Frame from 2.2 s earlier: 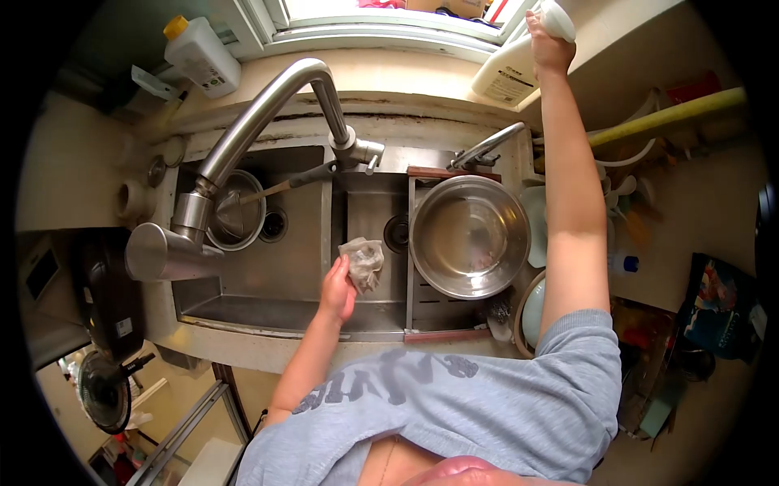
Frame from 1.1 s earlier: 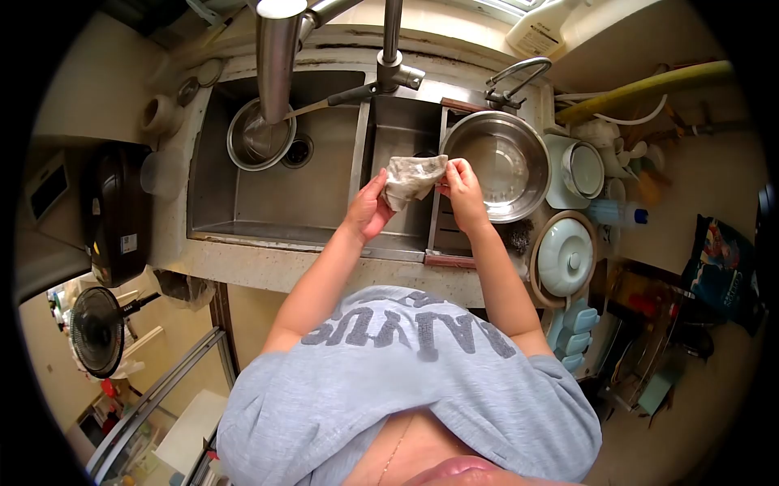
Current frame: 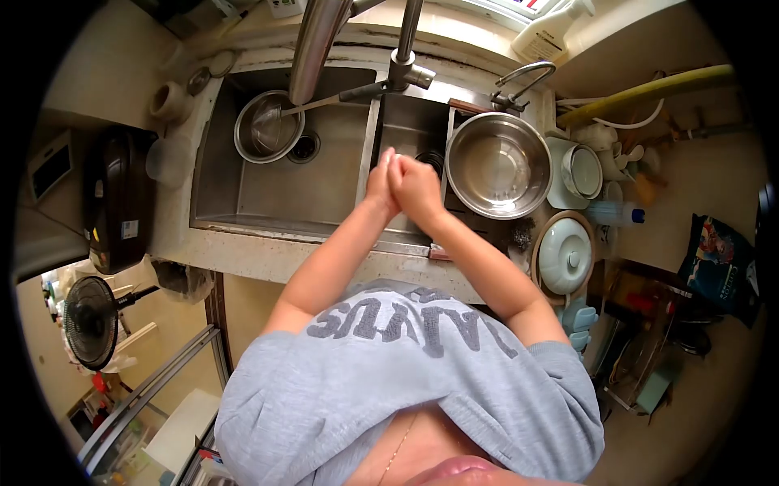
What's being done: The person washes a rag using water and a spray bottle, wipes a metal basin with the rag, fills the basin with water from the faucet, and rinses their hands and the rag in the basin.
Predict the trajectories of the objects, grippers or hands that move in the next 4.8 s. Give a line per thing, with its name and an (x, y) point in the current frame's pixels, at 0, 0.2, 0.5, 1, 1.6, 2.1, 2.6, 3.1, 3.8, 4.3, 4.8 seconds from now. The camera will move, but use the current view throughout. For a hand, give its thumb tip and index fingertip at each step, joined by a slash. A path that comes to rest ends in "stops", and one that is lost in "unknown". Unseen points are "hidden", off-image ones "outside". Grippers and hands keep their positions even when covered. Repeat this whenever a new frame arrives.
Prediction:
small grey-white rag: (418, 164) (418, 163) (387, 173) (396, 174) (405, 175) (391, 179) (386, 170) (385, 168) (414, 178) (400, 168) (406, 174)
left hand: (392, 151)/(409, 155) (396, 147)/(405, 151) (382, 147)/(389, 151) (379, 144)/(390, 162) (396, 158)/(397, 157) (390, 154)/(395, 167) (390, 151)/(403, 155) (387, 146)/(398, 159) (400, 148)/(415, 154) (379, 150)/(380, 153) (383, 145)/(402, 155)
right hand: (395, 158)/(400, 173) (443, 132)/(425, 144) (385, 180)/(395, 178) (393, 170)/(397, 182) (416, 158)/(410, 166) (384, 191)/(391, 197) (381, 178)/(389, 190) (384, 161)/(392, 177) (417, 134)/(416, 151) (423, 181)/(422, 177) (397, 159)/(396, 177)

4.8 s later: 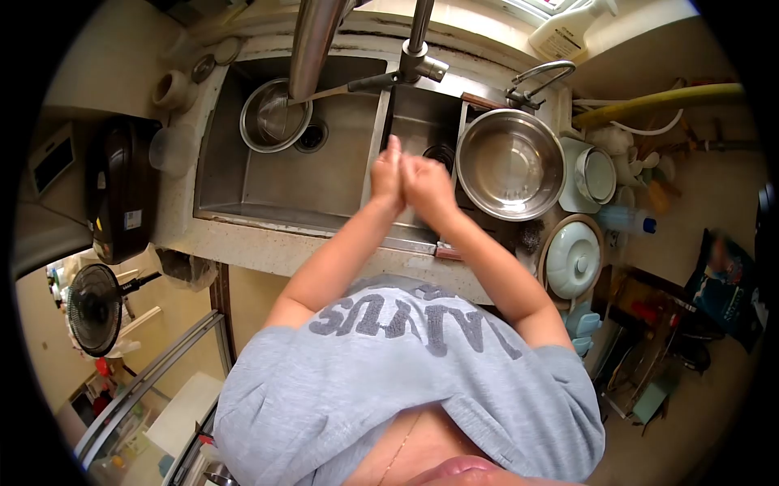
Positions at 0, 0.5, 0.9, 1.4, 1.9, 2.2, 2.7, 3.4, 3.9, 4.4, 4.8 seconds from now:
small grey-white rag: (415, 171) (421, 177) (414, 175) (415, 179) (483, 146) (463, 160) (407, 157) (489, 163) (516, 155) (493, 169) (493, 169)
left hand: (391, 140)/(411, 152) (403, 132)/(426, 155) (415, 149)/(417, 152) (412, 134)/(421, 146) (446, 157)/(446, 152) (425, 151)/(426, 150) (397, 126)/(432, 131) (342, 115)/(383, 113) (410, 167)/(409, 166) (367, 155)/(382, 152) (297, 196)/(315, 187)
right hand: (405, 157)/(404, 174) (426, 140)/(426, 150) (428, 149)/(422, 154) (421, 143)/(419, 150) (489, 169)/(493, 154) (482, 173)/(478, 160) (424, 178)/(419, 171) (522, 153)/(517, 147) (538, 144)/(531, 140) (406, 182)/(400, 182) (419, 160)/(412, 165)

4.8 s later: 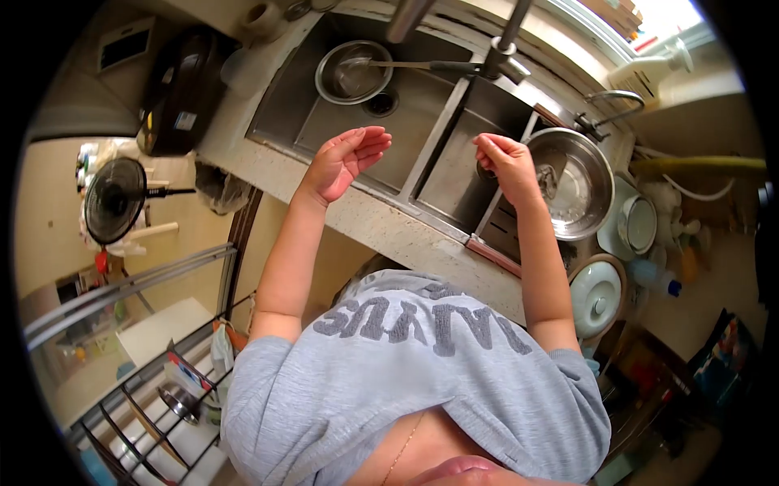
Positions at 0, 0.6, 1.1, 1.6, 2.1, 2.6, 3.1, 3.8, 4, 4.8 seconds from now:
left hand: (359, 130)/(379, 130) (253, 135)/(286, 133) (203, 145)/(236, 140) (237, 159)/(245, 146) (184, 162)/(188, 158) (171, 175)/(172, 172) (227, 214)/(209, 197) (251, 259)/(256, 253) (263, 218)/(267, 210) (553, 178)/(554, 171)
right hand: (483, 139)/(475, 142) (322, 142)/(324, 142) (253, 138)/(260, 136) (235, 142)/(239, 145) (224, 123)/(229, 133) (223, 128)/(228, 134) (251, 142)/(255, 144) (289, 156)/(291, 156) (419, 161)/(416, 157) (572, 176)/(566, 172)

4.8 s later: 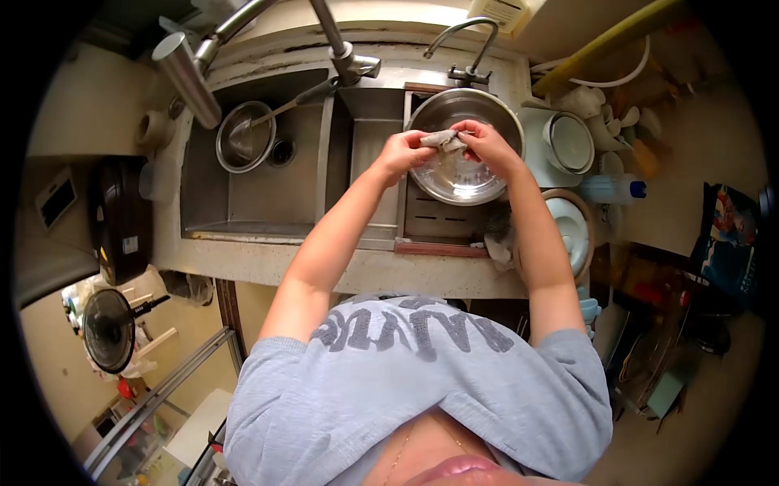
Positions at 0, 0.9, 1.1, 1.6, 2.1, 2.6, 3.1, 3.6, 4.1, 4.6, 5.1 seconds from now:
small grey-white rag: (444, 142) hidden hidden hidden (442, 154) (373, 142) (341, 152) (348, 171) (340, 158) (361, 158) (363, 168)
large stainless steel basin: (465, 147) (465, 147) (465, 147) (465, 147) (464, 143) (421, 158) (425, 147) (387, 146) (456, 145) (455, 136) (451, 132)
left hand: (437, 150)/(438, 142) (431, 131)/(451, 136) (445, 131)/(458, 133) (457, 123)/(446, 134) (435, 154)/(435, 150) (370, 149)/(368, 146) (340, 160)/(345, 147) (352, 177)/(352, 171) (346, 158)/(350, 170) (360, 150)/(368, 142) (348, 132)/(346, 149)
right hand: (458, 137)/(451, 136) (446, 131)/(439, 130) (460, 124)/(446, 127) (475, 154)/(457, 158) (461, 187)/(456, 180) (447, 206)/(439, 203) (447, 197)/(451, 186) (438, 206)/(467, 169) (466, 195)/(462, 189) (465, 179)/(460, 178) (434, 182)/(426, 189)

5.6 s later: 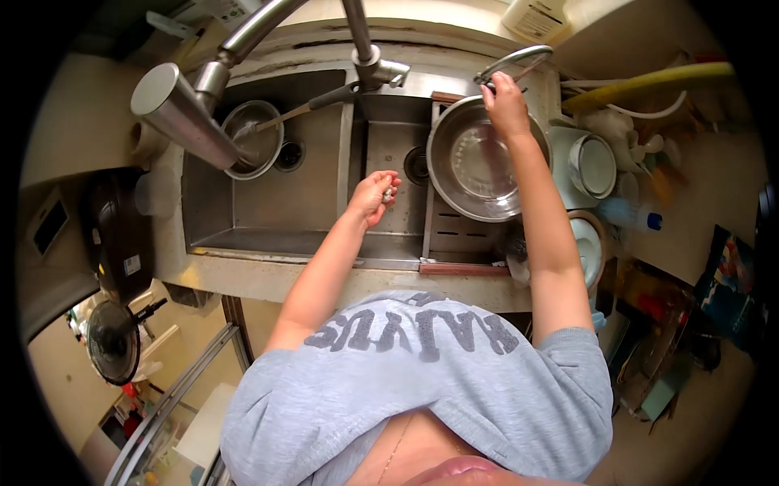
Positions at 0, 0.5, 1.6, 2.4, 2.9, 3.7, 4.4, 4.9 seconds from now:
small grey-white rag: (388, 194) (368, 198) (352, 244) (297, 246) (268, 247) (275, 243) (283, 248) (296, 250)
large stainless steel basin: (486, 158) (483, 158) (387, 174) (223, 178) (257, 176) (270, 173) (283, 178) (316, 177)
left hand: (390, 173)/(394, 174) (367, 178)/(379, 181) (360, 223)/(362, 232) (217, 243)/(194, 236) (259, 230)/(262, 240) (269, 228)/(271, 235) (279, 232)/(277, 238) (298, 232)/(293, 240)
right hand: (485, 85)/(491, 69) (519, 160)/(537, 143) (448, 168)/(455, 155) (373, 77)/(403, 74) (387, 75)/(402, 76) (393, 77)/(404, 69) (378, 86)/(402, 83) (356, 204)/(353, 189)

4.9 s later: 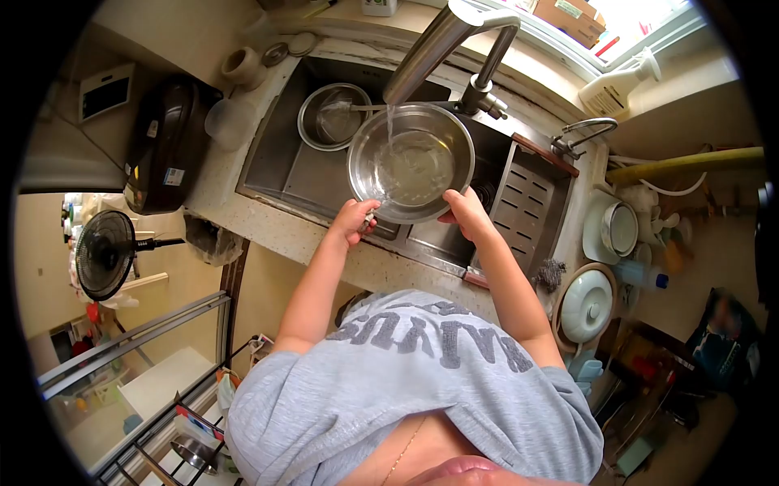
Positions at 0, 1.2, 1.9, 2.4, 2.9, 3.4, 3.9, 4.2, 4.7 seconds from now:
right hand: (444, 194)/(440, 183) (446, 204)/(439, 206) (444, 203)/(437, 215) (486, 117)/(514, 120) (498, 109)/(501, 99) stops

